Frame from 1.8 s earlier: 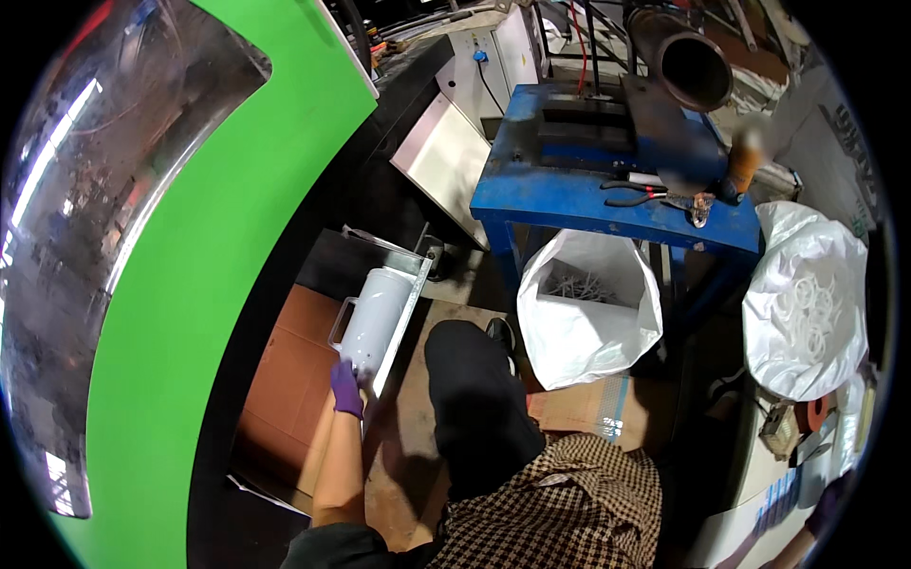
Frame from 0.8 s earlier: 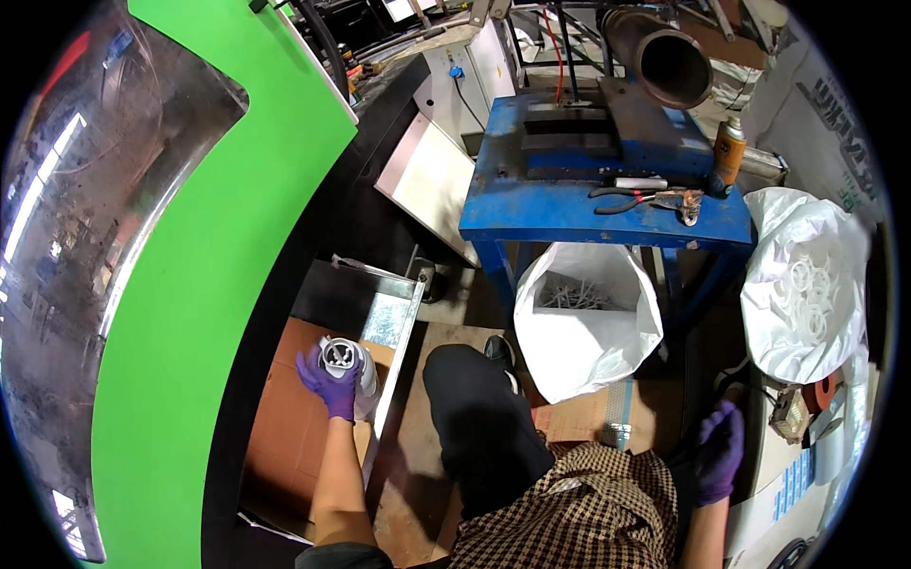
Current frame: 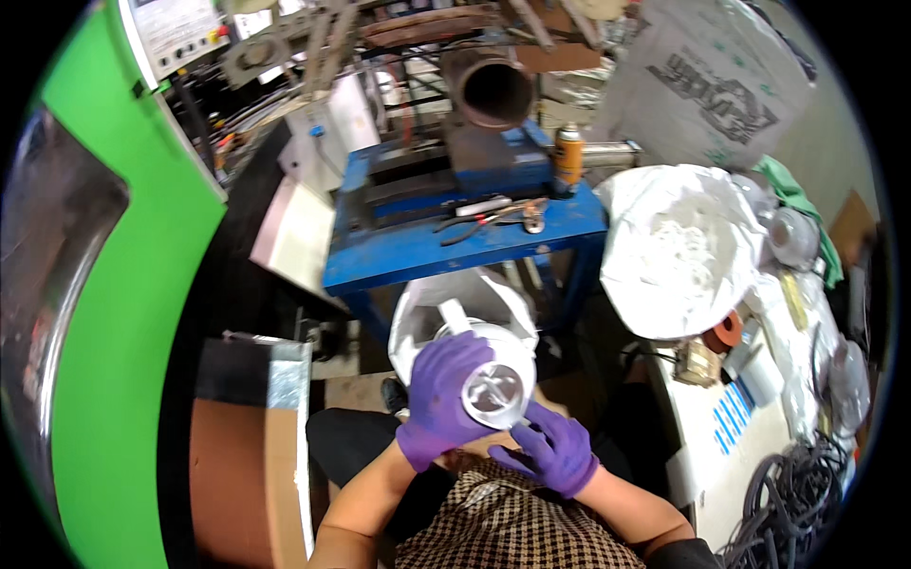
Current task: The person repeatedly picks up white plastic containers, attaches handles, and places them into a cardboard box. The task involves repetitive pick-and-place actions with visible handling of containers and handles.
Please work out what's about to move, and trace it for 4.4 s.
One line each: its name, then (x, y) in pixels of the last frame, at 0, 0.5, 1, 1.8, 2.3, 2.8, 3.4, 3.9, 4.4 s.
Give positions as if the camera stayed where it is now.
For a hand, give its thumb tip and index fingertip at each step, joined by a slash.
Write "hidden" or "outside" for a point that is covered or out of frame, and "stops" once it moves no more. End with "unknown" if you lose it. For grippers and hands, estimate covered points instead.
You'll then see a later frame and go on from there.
white plastic flask shell: (484, 370) (457, 342) (474, 341) (466, 336) (480, 352) (452, 349) (522, 364) (621, 338) (624, 344)
white plastic ring: hidden hidden hidden (684, 249) (595, 327) (517, 373) hidden hidden hidden
small blue sticker: hidden hidden hidden hidden hidden hidden hidden (720, 435) (654, 294)
cross-shaped plastic sprue: (492, 390) (527, 392) hidden hidden hidden hidden hidden hidden hidden
left hand: (513, 406)/(495, 353) (524, 391)/(526, 359) (534, 388)/(534, 359) (502, 361)/(477, 319) (514, 375)/(496, 330) (520, 382)/(521, 345) (521, 439)/(530, 404) (554, 441)/(572, 447) (556, 446)/(578, 461)
right hand: (498, 452)/(514, 423) (512, 421)/(508, 398) (502, 415)/(501, 398) (672, 257)/(679, 250) (591, 358)/(587, 328) (515, 388)/(515, 381) (587, 452)/(589, 429) (713, 447)/(722, 439) (666, 293)/(665, 300)

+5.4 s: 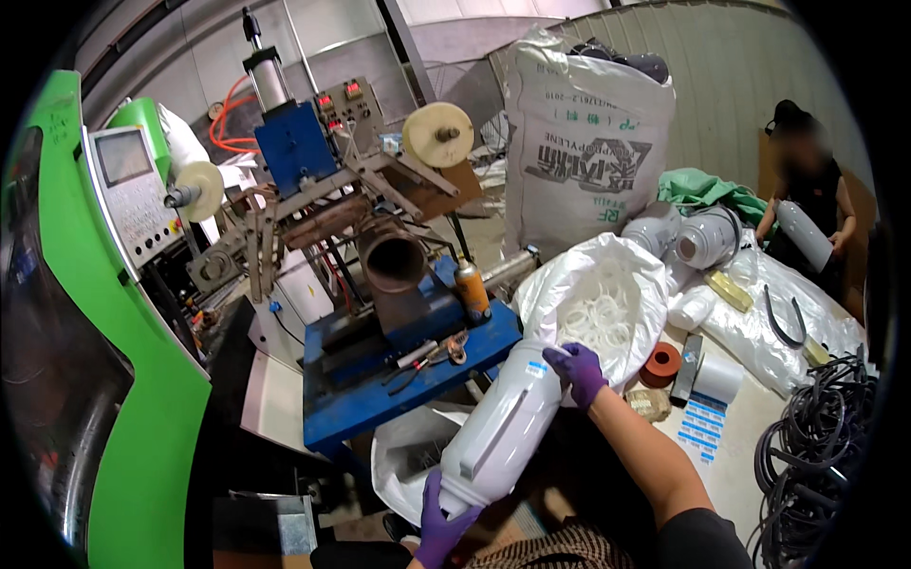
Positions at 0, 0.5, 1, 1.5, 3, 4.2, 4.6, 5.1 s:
white plastic flask shell: (501, 427) (376, 320) (394, 249) (401, 258) (401, 258) (465, 504) (471, 513) (480, 508)
gray curved plastic handle: hidden hidden hidden hidden (676, 362) (440, 352) (409, 463) (430, 363)
small blue sticker: (535, 368) (401, 250) hidden hidden hidden hidden hidden hidden
left hand: (482, 508)/(441, 473) (367, 403)/(337, 376) (416, 294)/(426, 283) (465, 417)/(464, 391) (360, 349)/(317, 340) (419, 433)/(445, 416) (443, 443)/(459, 421) (443, 440)/(426, 410)
right hand: (545, 350)/(552, 352) (604, 382)/(611, 366) (601, 391)/(607, 375) (621, 386)/(625, 370) (667, 405)/(674, 374) (496, 383)/(481, 382) (450, 451)/(455, 447) (478, 397)/(467, 400)

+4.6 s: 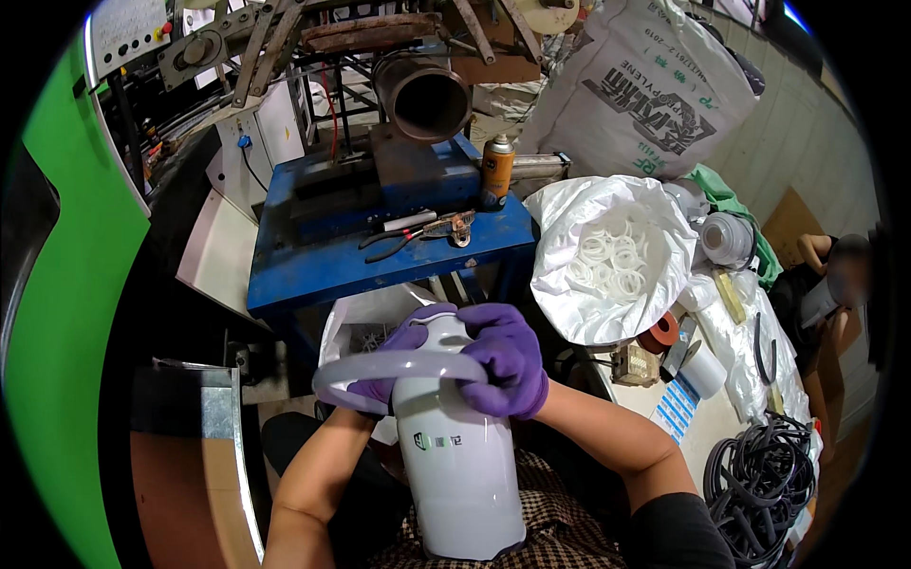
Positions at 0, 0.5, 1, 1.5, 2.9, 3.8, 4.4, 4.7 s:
white plastic flask shell: (455, 441) (470, 436) (458, 439) (432, 448) (784, 326) stops
white plastic flask shell: hidden hidden hidden hidden hidden (212, 425) (197, 441) (202, 501)
gray curved plastic handle: (399, 366) (440, 235) (452, 249) (495, 402) hidden hidden hidden hidden
left hand: (436, 343)/(457, 318) (427, 335)/(416, 293) (406, 324)/(419, 309) (412, 386)/(402, 379) (419, 388)/(424, 377) (222, 515)/(215, 517) (191, 480)/(183, 485) (189, 476)/(160, 482)
right hand: (459, 361)/(464, 356) (492, 295)/(472, 294) (525, 300)/(481, 311) (507, 285)/(441, 298) (702, 302)/(702, 294) (559, 399)/(554, 384) (542, 421)/(530, 413) (504, 434)/(493, 429)

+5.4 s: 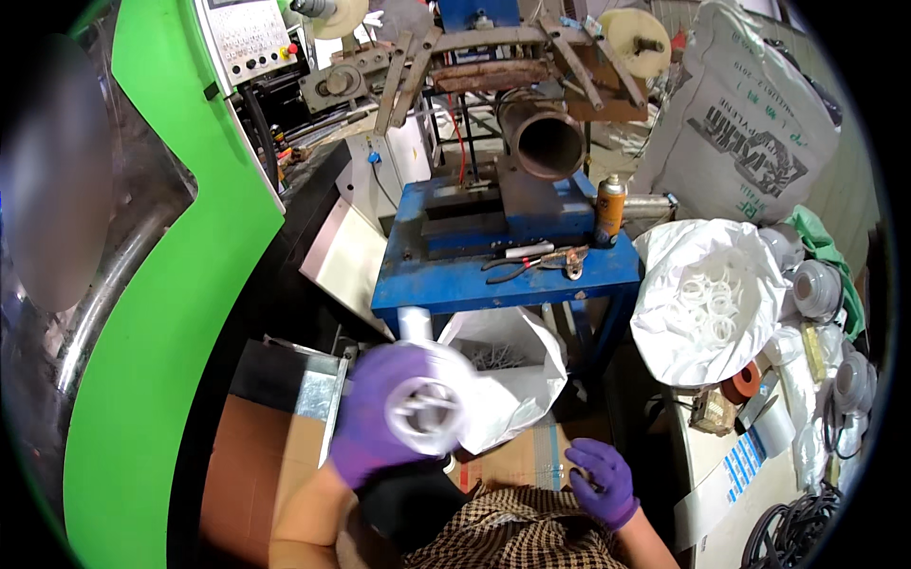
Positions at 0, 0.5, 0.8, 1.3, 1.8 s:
white plastic flask shell: (427, 391) (493, 378) (484, 374) (489, 376) (500, 368)
cross-shaped plastic sprue: (424, 407) (542, 424) (531, 430) hidden hidden
left hand: (444, 423)/(427, 370) (542, 426)/(546, 396) (532, 426)/(539, 402) (537, 409)/(544, 389) (521, 385)/(500, 347)
right hand: (573, 476)/(571, 455) (520, 457)/(525, 430) (529, 462)/(517, 441) (527, 443)/(521, 419) (685, 325)/(678, 307)

